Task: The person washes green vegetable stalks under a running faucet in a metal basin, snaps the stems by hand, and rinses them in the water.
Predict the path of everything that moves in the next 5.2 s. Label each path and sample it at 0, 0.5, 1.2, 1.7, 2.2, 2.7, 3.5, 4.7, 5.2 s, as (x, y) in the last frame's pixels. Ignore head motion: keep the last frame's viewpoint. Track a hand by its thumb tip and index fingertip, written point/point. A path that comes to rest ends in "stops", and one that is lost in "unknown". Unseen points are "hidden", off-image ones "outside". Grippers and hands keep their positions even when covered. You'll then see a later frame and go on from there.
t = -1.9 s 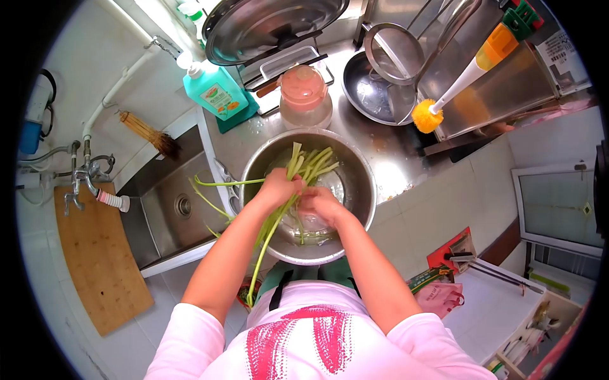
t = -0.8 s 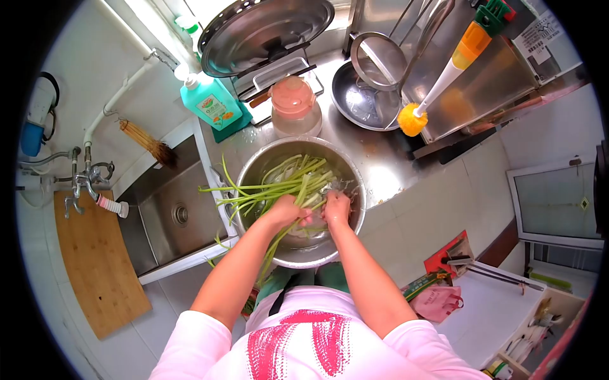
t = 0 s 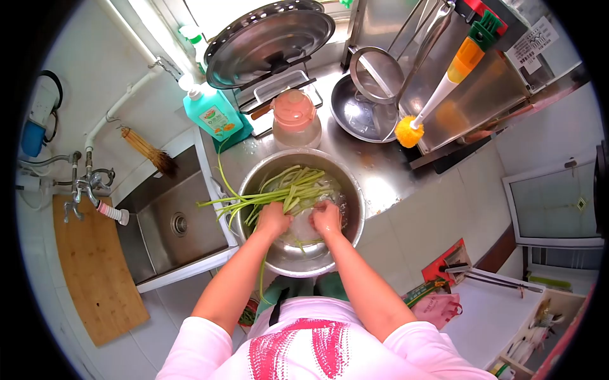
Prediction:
bunch of green vegetable stalks: (274, 220) (266, 210) (258, 199) (256, 199) (259, 217) (270, 218) (267, 220) (258, 219) (258, 211)
left hand: (292, 219)/(287, 215) (279, 206)/(277, 202) (269, 197)/(267, 193) (274, 204)/(269, 203) (283, 216)/(279, 212) (288, 216)/(290, 216) (286, 217)/(285, 223) (273, 223)/(273, 229) (276, 208)/(274, 213)
right hand: (315, 213)/(317, 208) (307, 207)/(311, 198) (293, 203)/(295, 196) (308, 200)/(313, 190) (300, 195)/(299, 204) (297, 203)/(295, 212) (316, 200)/(320, 206) (304, 200)/(302, 204) (309, 194)/(311, 196)

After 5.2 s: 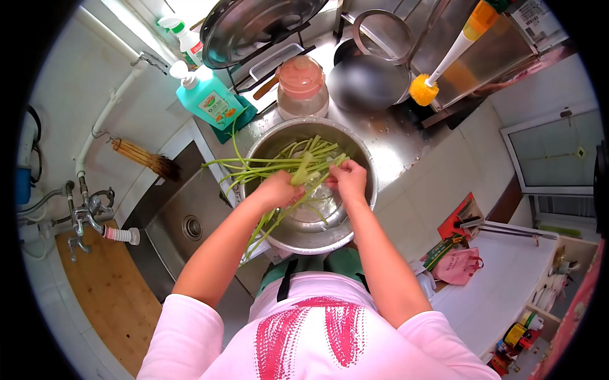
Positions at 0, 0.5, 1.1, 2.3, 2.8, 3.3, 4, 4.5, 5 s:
bunch of green vegetable stalks: (283, 195) (279, 175) (280, 189) (289, 192) (292, 193) (293, 194) (299, 191) (301, 193) (300, 196)
left hand: (301, 187)/(300, 194) (306, 145)/(311, 147) (296, 187)/(296, 183) (309, 199)/(302, 194) (313, 198)/(305, 194) (312, 200)/(305, 196) (321, 186)/(315, 185) (323, 190)/(318, 195) (320, 186)/(320, 192)
right hand: (332, 166)/(334, 169) (311, 154)/(311, 146) (312, 206)/(318, 208) (321, 182)/(320, 184) (323, 184)/(323, 181) (325, 183)/(324, 186) (327, 180)/(326, 183) (338, 173)/(335, 182) (328, 175)/(328, 184)

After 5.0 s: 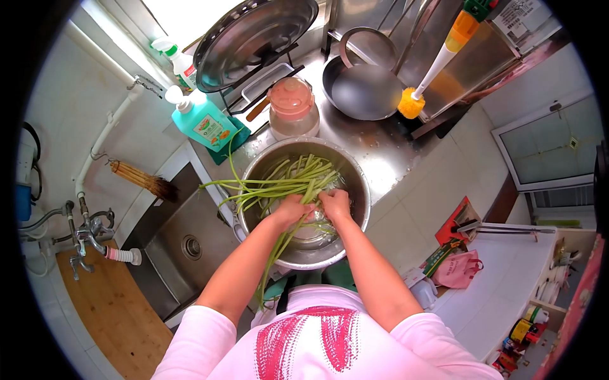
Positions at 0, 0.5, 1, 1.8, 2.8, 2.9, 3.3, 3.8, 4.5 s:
bunch of green vegetable stalks: (296, 214) (296, 215) (294, 216) (295, 219) (270, 211) (268, 210) (274, 211) (296, 215) (276, 219)
left hand: (314, 203)/(315, 208) (316, 207)/(318, 209) (316, 204)/(317, 208) (313, 203)/(314, 203) (287, 209)/(289, 206) (280, 206)/(281, 202) (287, 207)/(289, 200) (314, 214)/(313, 212) (293, 222)/(291, 224)
right hand: (322, 192)/(323, 201) (322, 193)/(323, 199) (317, 193)/(319, 200) (304, 221)/(313, 199) (323, 177)/(324, 182) (321, 182)/(325, 186) (329, 183)/(329, 185) (320, 190)/(320, 199) (327, 188)/(330, 192)

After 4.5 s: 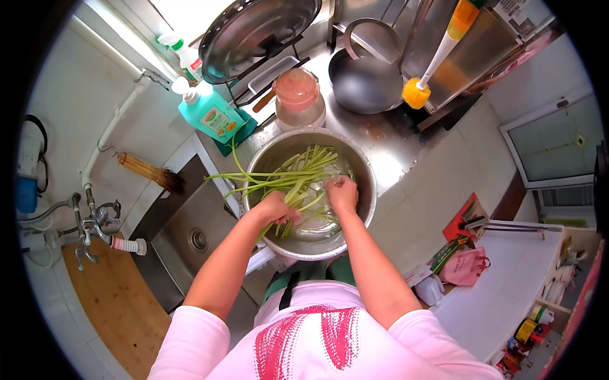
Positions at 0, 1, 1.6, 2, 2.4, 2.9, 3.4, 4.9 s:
bunch of green vegetable stalks: (282, 209) (295, 202) (299, 202) (296, 204) (297, 201) (297, 202) (301, 202) (274, 229)
left hand: (299, 212)/(296, 215) (306, 203)/(302, 196) (317, 200)/(314, 195) (315, 200)/(309, 192) (313, 202)/(312, 196) (314, 202)/(313, 201) (324, 196)/(323, 199) (298, 219)/(293, 214)
right hand: (333, 179)/(337, 183) (325, 184)/(320, 184) (333, 196)/(337, 192) (327, 204)/(324, 202) (326, 199)/(329, 198) (328, 179)/(329, 187) (329, 179)/(328, 183) (333, 197)/(326, 175)

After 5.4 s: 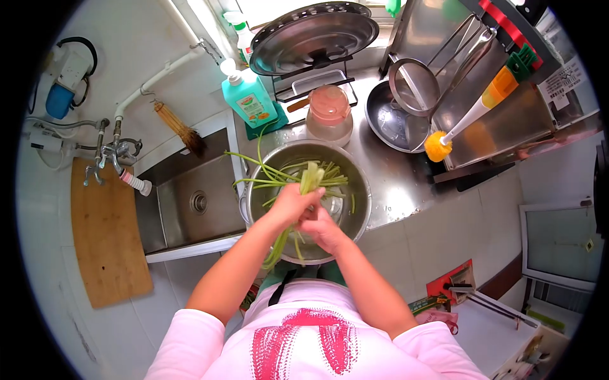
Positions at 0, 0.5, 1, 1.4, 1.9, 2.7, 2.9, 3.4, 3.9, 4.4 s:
bunch of green vegetable stalks: (296, 206) (275, 185) (282, 189) (272, 189) (172, 230) (148, 237) (148, 236) (169, 227) (186, 223) (145, 239)
wooden cutting board: (107, 234) (107, 234) (107, 234) (107, 234) (107, 234) (112, 246) (114, 248) (132, 239) (155, 229) (158, 228)
left hand: (322, 191)/(318, 201) (267, 143)/(273, 153) (267, 159)/(277, 166) (239, 185)/(249, 180) (160, 235)/(157, 222) (137, 284)/(136, 288) (138, 286)/(136, 285) (156, 292)/(151, 284) (176, 285)/(175, 276) (133, 274)/(138, 271)
right hand: (300, 226)/(299, 196) (263, 198)/(274, 180) (278, 211)/(293, 205) (261, 203)/(268, 202) (155, 246)/(163, 246) (133, 233)/(138, 235) (134, 229)/(136, 232) (153, 221)/(155, 222) (168, 219)/(173, 221) (129, 239)/(134, 243)

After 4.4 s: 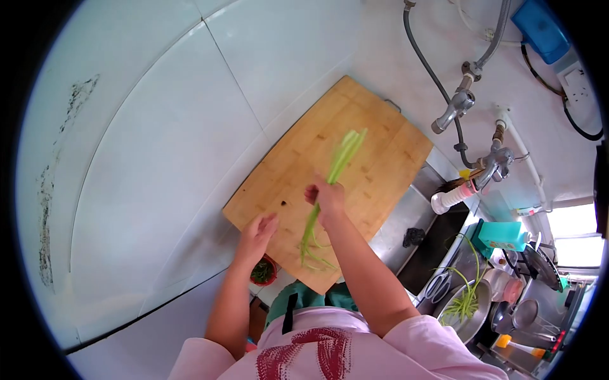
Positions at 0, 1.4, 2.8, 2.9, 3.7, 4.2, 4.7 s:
bunch of green vegetable stalks: (325, 192) (302, 191) (302, 191) (302, 191) (277, 189) (275, 193) (281, 180)
round metal basin: hidden (458, 315) (393, 214) (388, 202) (376, 181) stops
left hand: (275, 222)/(274, 216) (437, 321)/(439, 315) (331, 208)/(332, 211) (298, 192)/(295, 195) (278, 201)/(268, 192) (275, 206)/(267, 196) (358, 197)/(364, 186)
right hand: (316, 173)/(312, 183) (450, 343)/(456, 342) (415, 262)/(420, 256) (413, 249)/(417, 243) (405, 222)/(412, 217) (406, 223)/(409, 215) (392, 200)/(395, 191)

